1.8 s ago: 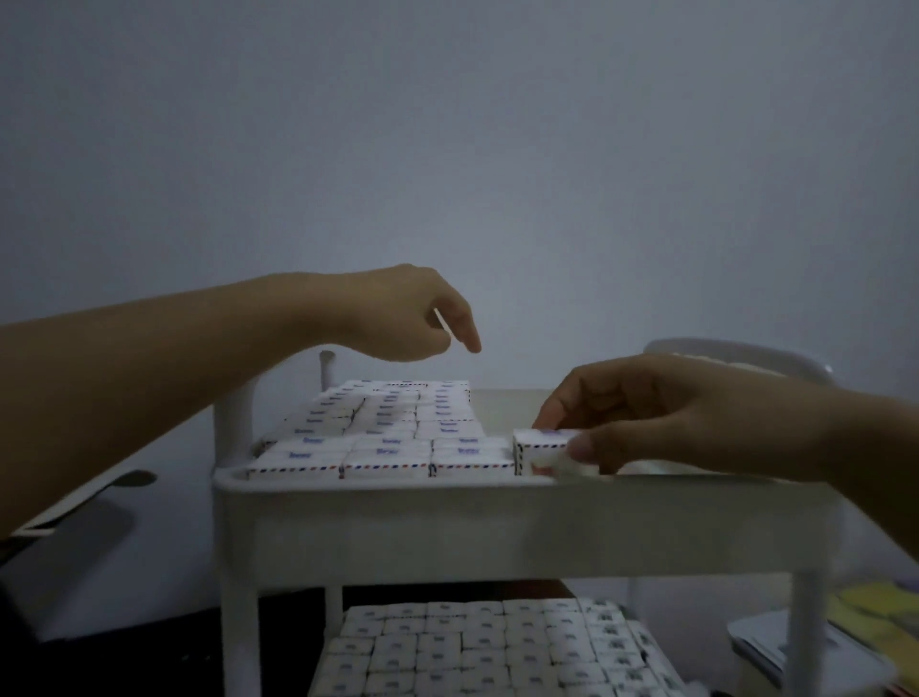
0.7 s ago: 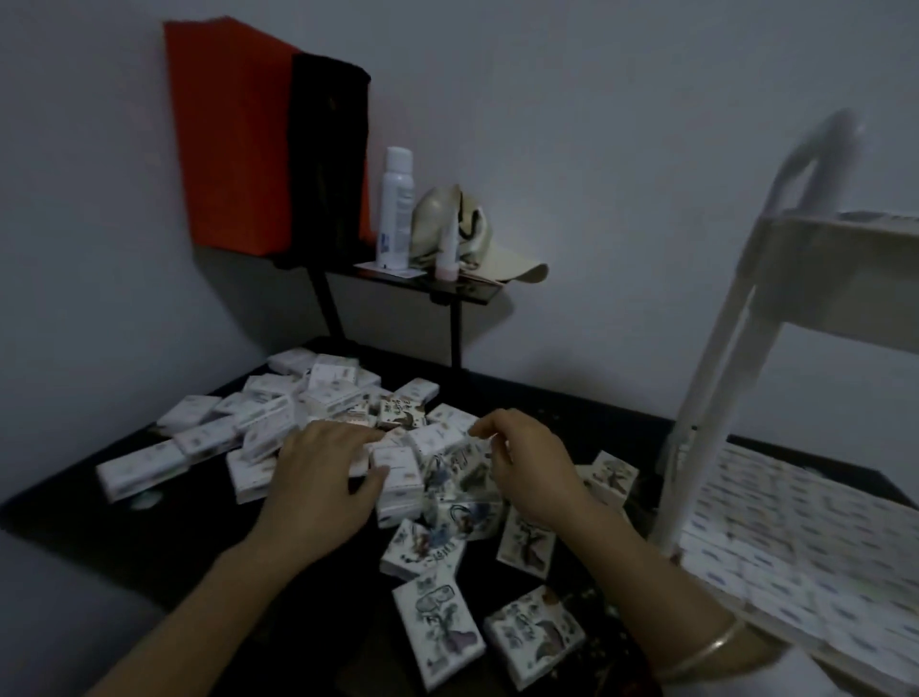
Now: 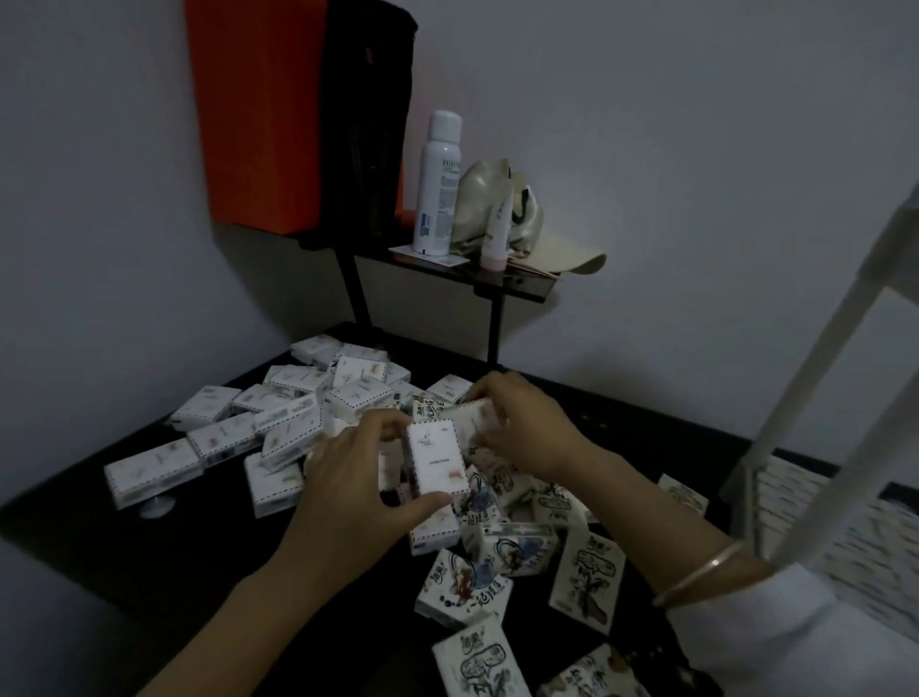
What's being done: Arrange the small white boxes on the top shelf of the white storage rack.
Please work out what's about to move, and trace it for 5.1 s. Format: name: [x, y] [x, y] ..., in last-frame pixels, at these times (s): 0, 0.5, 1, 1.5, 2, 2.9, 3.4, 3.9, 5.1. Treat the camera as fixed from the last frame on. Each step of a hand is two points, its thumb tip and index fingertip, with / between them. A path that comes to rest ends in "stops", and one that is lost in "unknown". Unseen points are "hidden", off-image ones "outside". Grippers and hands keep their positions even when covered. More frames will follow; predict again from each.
small white box with striped edges: [468, 424] [662, 460] outside hidden outside hidden hidden hidden hidden
small white box with striped edges: [437, 460] [550, 424] outside outside outside outside hidden hidden hidden
small white box with striped edges: hidden hidden hidden hidden hidden hidden hidden [585, 492] [629, 412]
left hand: [465, 502]/[419, 423] [532, 445]/[568, 357] unknown
right hand: [476, 430]/[468, 391] [650, 457]/[637, 419] unknown

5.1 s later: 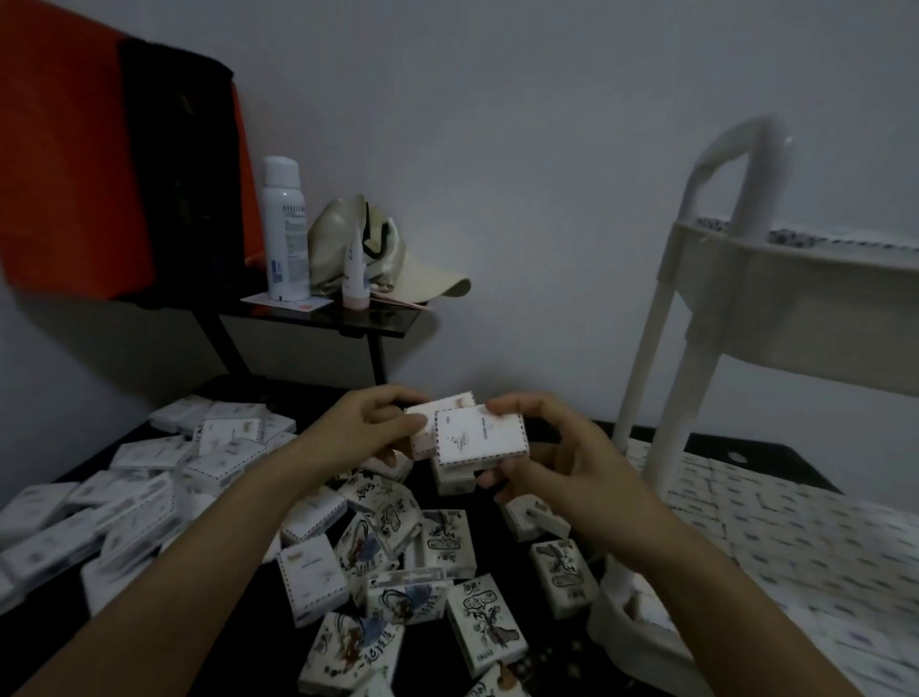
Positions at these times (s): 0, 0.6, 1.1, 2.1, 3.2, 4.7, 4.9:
small white box with striped edges: [481, 437] outside outside hidden hidden hidden hidden
small white box with striped edges: [435, 420] [710, 374] outside outside outside hidden hidden
left hand: [422, 418]/[433, 401] [704, 402]/[690, 351] outside outside outside [260, 534]/[292, 536] [244, 565]/[265, 553]
right hand: [505, 460]/[488, 412] outside outside outside outside [459, 457]/[431, 437] [442, 468]/[450, 446]

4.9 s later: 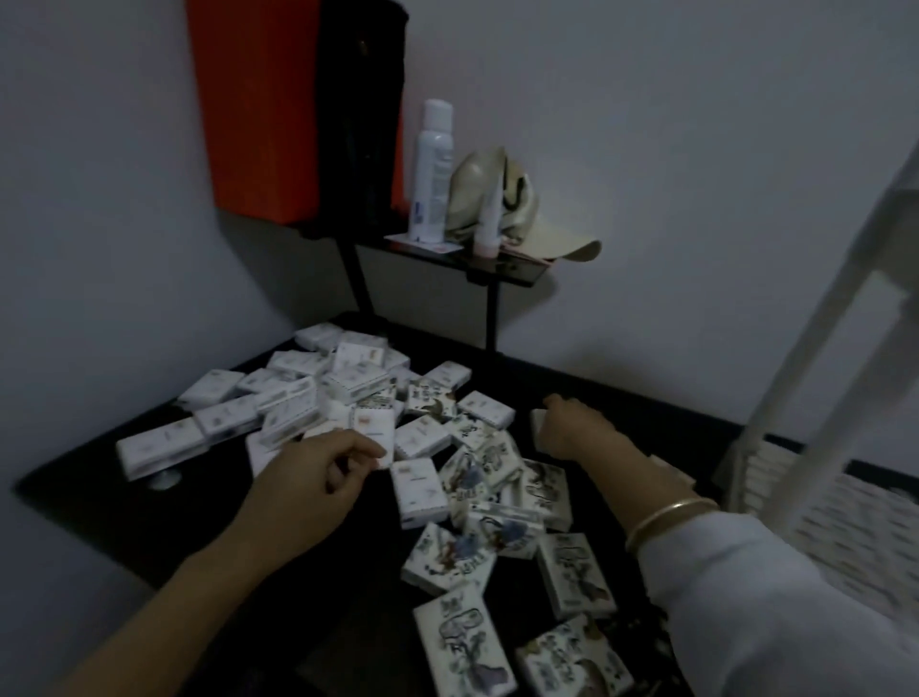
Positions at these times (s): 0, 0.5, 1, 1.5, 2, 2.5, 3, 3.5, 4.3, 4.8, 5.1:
small white box with striped edges: [541, 428] [551, 432] [544, 414] outside hidden outside outside outside stops
small white box with striped edges: [418, 490] [420, 487] [428, 439] [736, 269] outside outside outside outside outside hidden hidden
left hand: [364, 464]/[383, 458] [437, 513]/[425, 434] [443, 485]/[425, 408] [744, 364]/[724, 249] outside outside outside outside outside outside [445, 364]/[469, 383]
right hand: [542, 427]/[551, 409] [553, 442]/[569, 374] [537, 414]/[537, 367] outside unknown

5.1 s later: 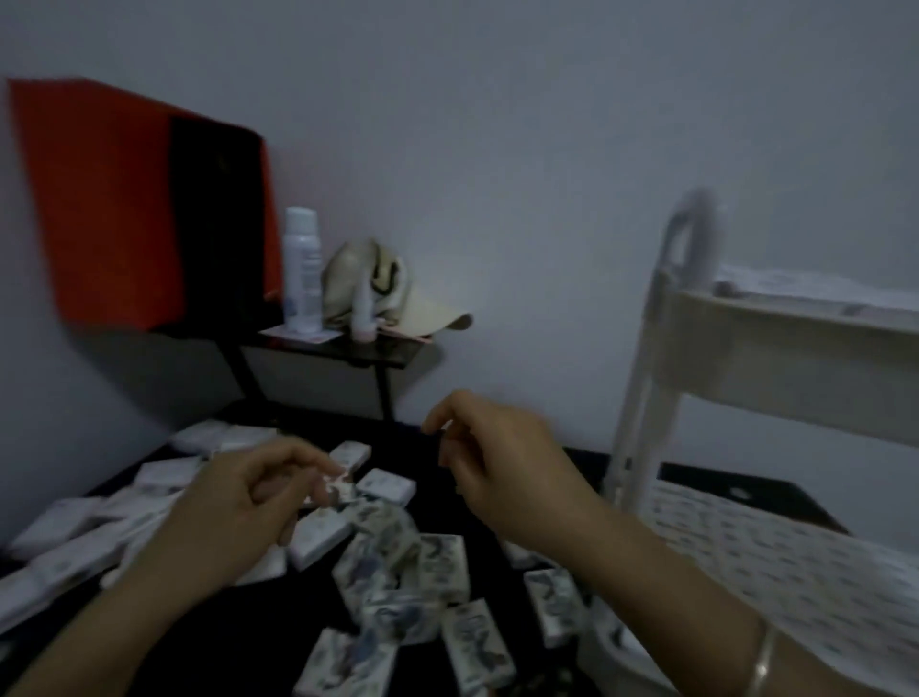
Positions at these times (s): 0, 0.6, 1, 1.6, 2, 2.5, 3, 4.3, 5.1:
small white box with striped edges: [386, 486] [381, 485] [387, 472] [478, 432] outside outside [912, 274] hidden hidden
small white box with striped edges: hidden [252, 542] [257, 546] [399, 453] [763, 202] [892, 175] [874, 200] [882, 290] hidden
left hand: [315, 463]/[341, 478] [245, 554]/[229, 499] [267, 575]/[250, 522] [406, 428]/[426, 380] [784, 160]/[835, 112] outside [909, 173]/[904, 149] [892, 280]/[891, 286] [370, 389]/[373, 395]
right hand: [447, 434]/[426, 425] [393, 479]/[401, 491] [391, 472]/[391, 427] [478, 391]/[474, 389] outside outside [916, 266]/[907, 255] outside [407, 421]/[403, 404]

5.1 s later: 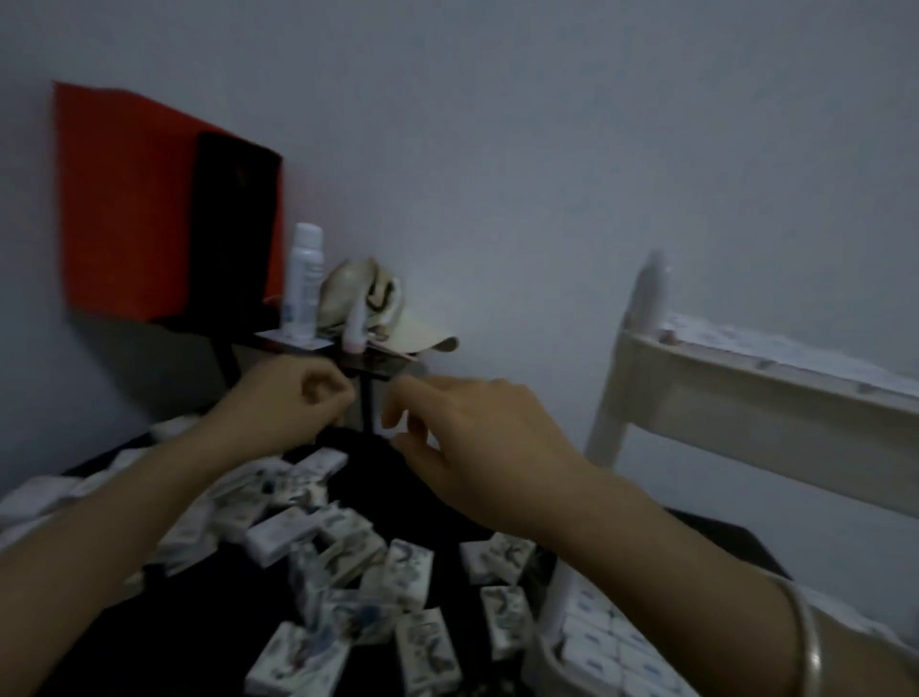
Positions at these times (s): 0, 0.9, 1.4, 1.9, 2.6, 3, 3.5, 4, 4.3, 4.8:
small white box with striped edges: [319, 464] [321, 463] [342, 466] [352, 384] [875, 220] outside [831, 332] [827, 351] hidden hidden
small white box with striped edges: [280, 533] [273, 539] [265, 540] [239, 458] [854, 165] [877, 234] [835, 253] [873, 292] [871, 306] [856, 316]
left hand: [355, 396]/[358, 402] [278, 564]/[270, 555] [289, 579]/[293, 513] [289, 466]/[307, 422] [744, 182]/[774, 171] [854, 228]/[836, 198] [810, 242]/[810, 223] [852, 283]/[854, 259] [848, 303]/[854, 286] [831, 314]/[839, 298]
right hand: [386, 424]/[384, 410] [332, 451]/[347, 443] [336, 477]/[359, 443] [338, 378]/[336, 354] [855, 198]/[868, 167] outside [819, 334]/[819, 317] [852, 349]/[853, 347] [849, 355]/[868, 349] [851, 359]/[864, 356]

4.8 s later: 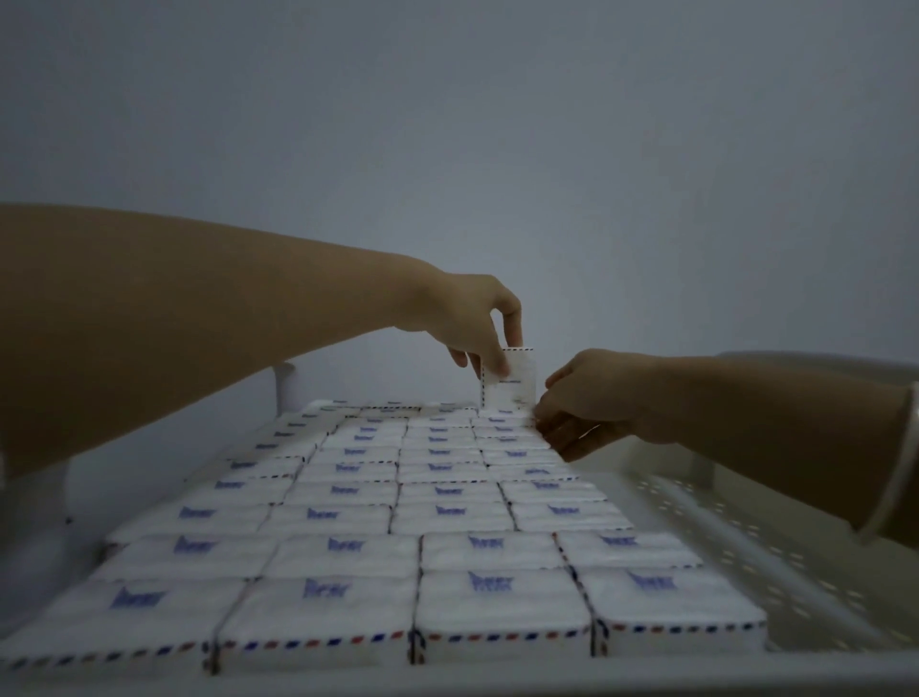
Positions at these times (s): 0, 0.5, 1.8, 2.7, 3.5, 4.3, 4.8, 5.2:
small white box with striped edges: [507, 381] [502, 402] hidden hidden hidden hidden hidden hidden
small white box with striped edges: hidden hidden hidden outside outside hidden [763, 417] [812, 578]
left hand: [511, 365]/[514, 345] [505, 392]/[510, 385] unknown
right hand: [536, 417]/[543, 415] [552, 412]/[513, 390] outside outside outside unknown

